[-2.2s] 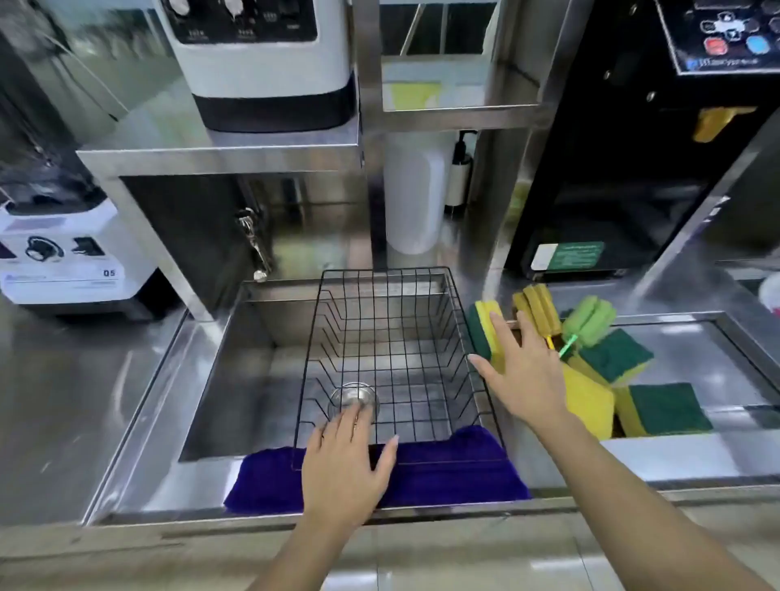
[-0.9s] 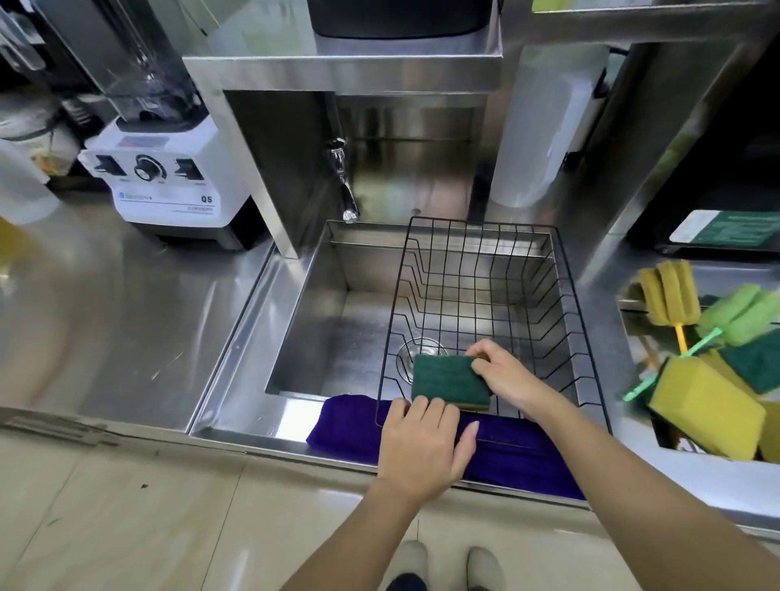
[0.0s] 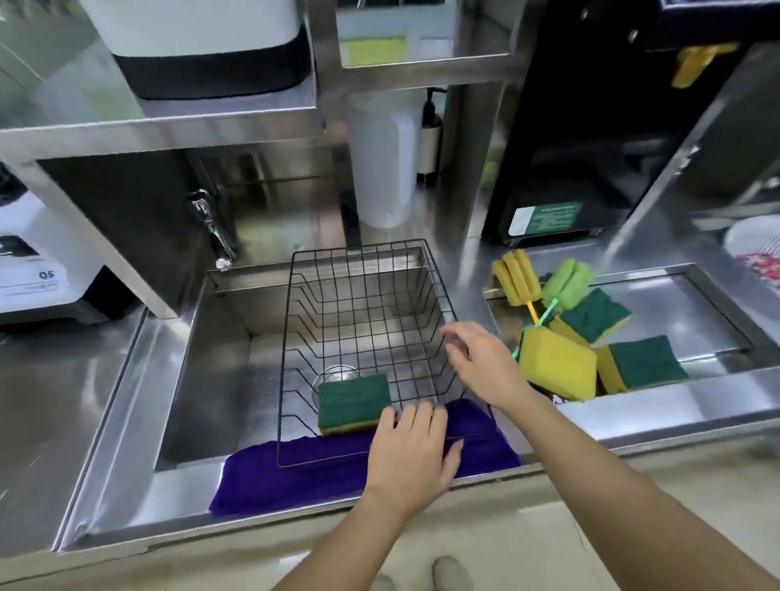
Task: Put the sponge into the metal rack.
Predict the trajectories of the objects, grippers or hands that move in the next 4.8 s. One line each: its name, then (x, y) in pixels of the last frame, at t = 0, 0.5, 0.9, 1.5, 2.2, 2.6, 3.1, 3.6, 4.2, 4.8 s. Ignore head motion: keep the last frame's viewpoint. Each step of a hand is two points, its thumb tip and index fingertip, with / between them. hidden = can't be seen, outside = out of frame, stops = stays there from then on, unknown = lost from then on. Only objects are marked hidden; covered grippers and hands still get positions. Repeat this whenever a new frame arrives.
green and yellow sponge: (558, 362) (538, 356) (478, 281) (355, 321) (348, 356) stops
green and yellow sponge: (641, 364) (641, 364) (641, 364) (641, 364) (641, 364) (641, 364) (641, 364) (616, 362) (611, 314) (404, 292)
left hand: (457, 438)/(432, 423) (457, 435)/(439, 429) (429, 437)/(414, 423) (382, 437)/(364, 409) (379, 434)/(364, 409) (395, 449)/(380, 412) (488, 455)/(468, 431) (503, 428)/(475, 403) (495, 434)/(469, 420) (377, 430)/(355, 428)
right hand: (448, 344)/(439, 325) (520, 380)/(534, 307) (458, 284)/(485, 226) (351, 335)/(358, 317) (357, 363)/(357, 345) (354, 365)/(363, 326) (477, 309)/(471, 299) (619, 362)/(682, 343) (628, 302)/(673, 300) (398, 278)/(424, 270)

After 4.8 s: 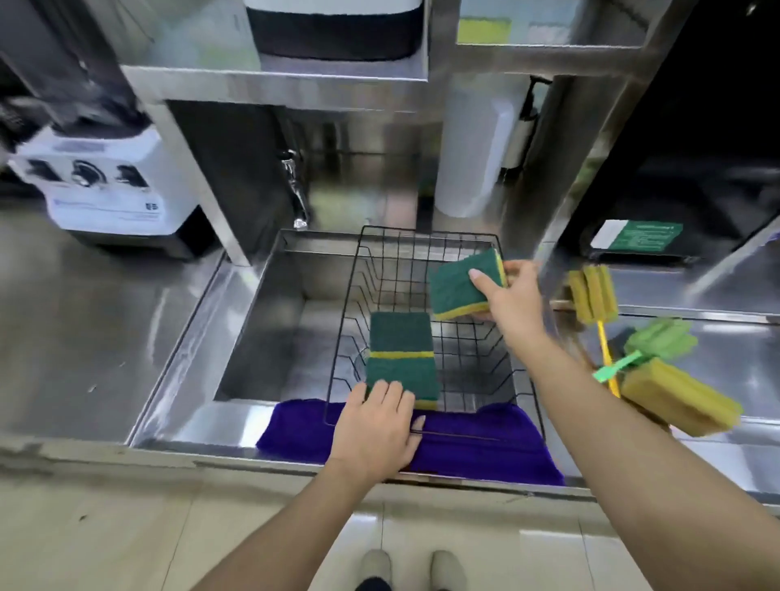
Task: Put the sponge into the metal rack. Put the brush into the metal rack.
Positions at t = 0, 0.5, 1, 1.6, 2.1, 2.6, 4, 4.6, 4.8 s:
green and yellow sponge: (466, 285) (420, 272) (400, 300) stops
green and yellow sponge: (680, 397) (680, 397) (680, 397) (680, 397) (680, 397) (690, 390) (403, 254) (398, 265) (401, 264)
left hand: (419, 413)/(397, 406) (412, 406)/(393, 406) (416, 406)/(393, 407) (422, 417)/(399, 406) (521, 449)/(491, 425) (529, 444)/(496, 428) (429, 417)/(409, 412) stops
right hand: (469, 269)/(496, 265) (428, 266)/(447, 264) (406, 292)/(410, 279) (418, 315)/(417, 298) (563, 286)/(563, 280) (615, 367)/(661, 363) (428, 273)/(429, 248) (408, 265)/(414, 260) (416, 269)/(415, 263)

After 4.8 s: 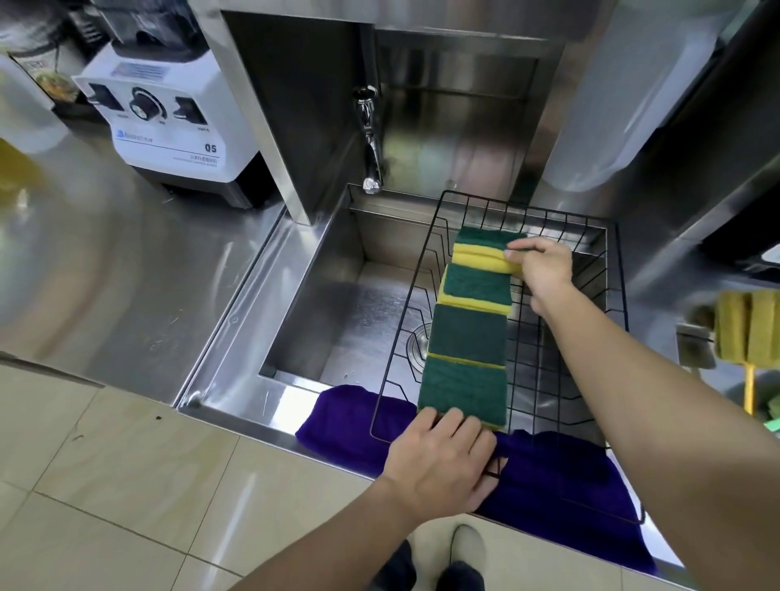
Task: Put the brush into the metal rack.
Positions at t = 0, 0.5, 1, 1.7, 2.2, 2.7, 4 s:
green sponge brush: hidden hidden hidden hidden outside outside (530, 327)
left hand: (497, 447)/(471, 440) (491, 440)/(470, 439) (493, 441)/(470, 442) (497, 459)/(479, 437) (591, 507)/(560, 464) (587, 503)/(556, 463) (533, 486)/(516, 453)
right hand: (501, 254)/(501, 247) (496, 254)/(500, 256) (496, 265)/(520, 265) (536, 274)/(538, 271) outside (769, 434)/(772, 436) (513, 357)/(526, 361)

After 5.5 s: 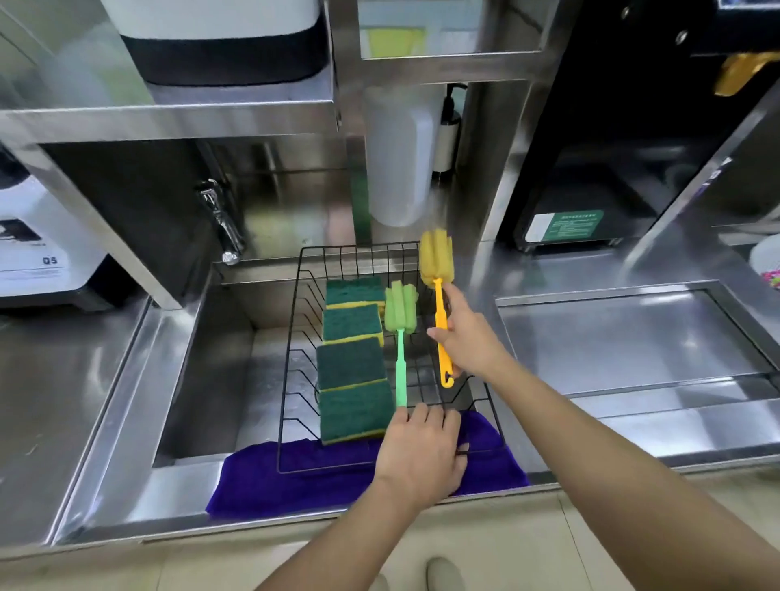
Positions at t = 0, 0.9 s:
yellow sponge brush with orange handle: (439, 290) (428, 321)
right hand: (432, 327)/(440, 278) (425, 367)/(434, 336)

